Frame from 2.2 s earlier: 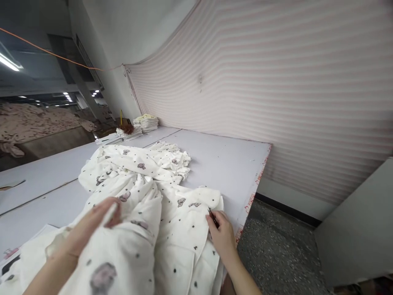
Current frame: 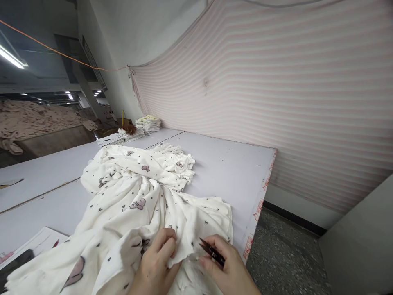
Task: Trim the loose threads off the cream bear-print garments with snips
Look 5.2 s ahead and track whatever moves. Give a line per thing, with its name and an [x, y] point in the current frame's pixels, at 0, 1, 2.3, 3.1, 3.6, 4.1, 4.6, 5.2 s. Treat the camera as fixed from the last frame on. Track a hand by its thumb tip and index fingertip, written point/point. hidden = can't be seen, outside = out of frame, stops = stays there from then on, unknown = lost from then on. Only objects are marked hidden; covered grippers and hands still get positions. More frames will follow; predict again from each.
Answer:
black thread snips: [212, 252] [207, 256] [207, 245] [242, 229] [235, 234] [223, 244] [210, 256] [205, 264]
cream bear-print garment: [138, 223] [137, 225] [137, 221] [139, 219] [141, 218] [134, 224] [129, 229] [128, 233]
left hand: [174, 252]/[171, 262] [178, 252]/[171, 263] [187, 235]/[188, 239] unknown
right hand: [202, 255]/[201, 251] [198, 256]/[192, 251] [197, 246]/[193, 237] [231, 227]/[231, 228] [224, 227]/[224, 232] unknown

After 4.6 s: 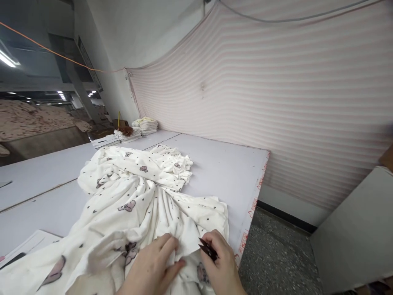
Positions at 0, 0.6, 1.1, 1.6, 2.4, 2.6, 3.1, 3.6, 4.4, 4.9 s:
black thread snips: [208, 249] [204, 254] [192, 245] [191, 240] [194, 248] [194, 246] [195, 252] [199, 255] [209, 248] [232, 229]
cream bear-print garment: [132, 225] [132, 228] [130, 227] [129, 227] [129, 226] [129, 227] [129, 228] [129, 227] [128, 228] [127, 233]
left hand: [174, 260]/[175, 258] [178, 250]/[182, 250] [174, 241]/[176, 240] [176, 245]/[179, 239] [177, 242]/[179, 240] [177, 242]/[180, 240] [183, 249]/[187, 251] [184, 255]/[188, 254] [167, 244]/[164, 252] [139, 278]/[161, 277]
right hand: [206, 248]/[202, 248] [193, 248]/[191, 252] [186, 248]/[181, 238] [185, 234]/[184, 239] [186, 244]/[181, 240] [185, 241]/[181, 246] [189, 253]/[185, 252] [193, 256]/[189, 260] [202, 243]/[200, 248] [226, 224]/[224, 225]

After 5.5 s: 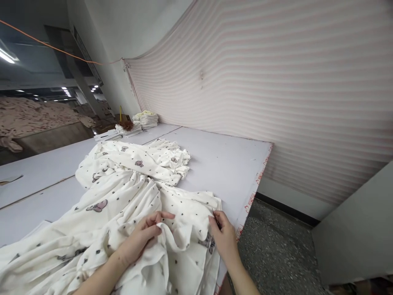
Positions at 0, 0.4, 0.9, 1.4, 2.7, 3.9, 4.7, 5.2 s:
black thread snips: [217, 221] [203, 238] [202, 232] [193, 241] [195, 241] [192, 227] [206, 226] [219, 211]
left hand: [165, 229]/[169, 230] [172, 236]/[181, 228] [171, 240]/[175, 238] [173, 235]/[177, 233] [166, 244]/[174, 237] [181, 232]/[184, 230] [166, 214]/[167, 218] [176, 251]/[179, 211]
right hand: [209, 216]/[208, 216] [194, 242]/[197, 224] [198, 229]/[196, 228] [182, 238]/[182, 231] [183, 247]/[186, 231] [185, 222]/[185, 231] [200, 221]/[198, 227] [214, 208]/[213, 203]

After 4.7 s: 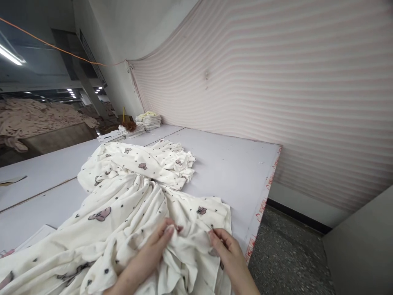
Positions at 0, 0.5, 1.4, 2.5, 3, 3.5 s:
black thread snips: [218, 238] [230, 220] [218, 241] [206, 244] [205, 245] [191, 242]
cream bear-print garment: [124, 231] [125, 230] [129, 220] [124, 227] stops
left hand: [174, 225]/[175, 229] [186, 268]/[188, 221] [174, 225]/[177, 223] [184, 238]/[190, 236] [183, 241]/[191, 237] [178, 236]/[179, 235]
right hand: [211, 233]/[209, 239] [225, 216]/[223, 211] [209, 235]/[208, 227] [198, 246]/[193, 240] [195, 242]/[191, 243] [187, 242]/[185, 240]

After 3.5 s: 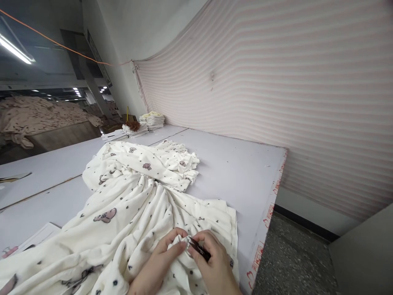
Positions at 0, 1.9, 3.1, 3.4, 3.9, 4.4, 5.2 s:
black thread snips: [199, 248] [242, 248] [214, 262] [216, 273] [214, 268] [213, 272] [218, 281]
cream bear-print garment: [128, 231] [133, 235] [125, 237] stops
left hand: [186, 242]/[187, 240] [166, 229]/[166, 227] [184, 266]/[182, 272] [186, 264]/[183, 273] [185, 266]/[181, 273] [190, 271]/[190, 272] [182, 269]/[191, 274]
right hand: [195, 248]/[193, 246] [234, 244]/[236, 254] [208, 266]/[205, 256] [211, 273]/[203, 263] [215, 271]/[208, 266] [203, 266]/[203, 274] [213, 285]/[206, 271]

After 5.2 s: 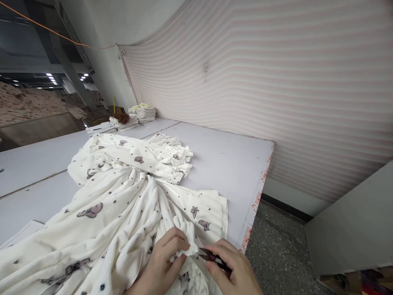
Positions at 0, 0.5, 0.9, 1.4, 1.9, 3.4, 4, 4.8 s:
black thread snips: [212, 257] [210, 255] [207, 253] [210, 254] [208, 252] [197, 235] [200, 231] [199, 239]
left hand: [179, 250]/[187, 254] [180, 250]/[189, 252] [180, 250]/[189, 252] [181, 251]/[190, 253] [183, 250]/[189, 252] [184, 230]/[186, 227] [188, 232]/[190, 232] [191, 230]/[189, 239]
right hand: [208, 261]/[201, 251] [209, 255]/[203, 251] [210, 256]/[204, 246] [209, 255]/[204, 248] [207, 253]/[199, 248] [195, 234]/[191, 228] [193, 227]/[190, 236] [198, 242]/[195, 231]

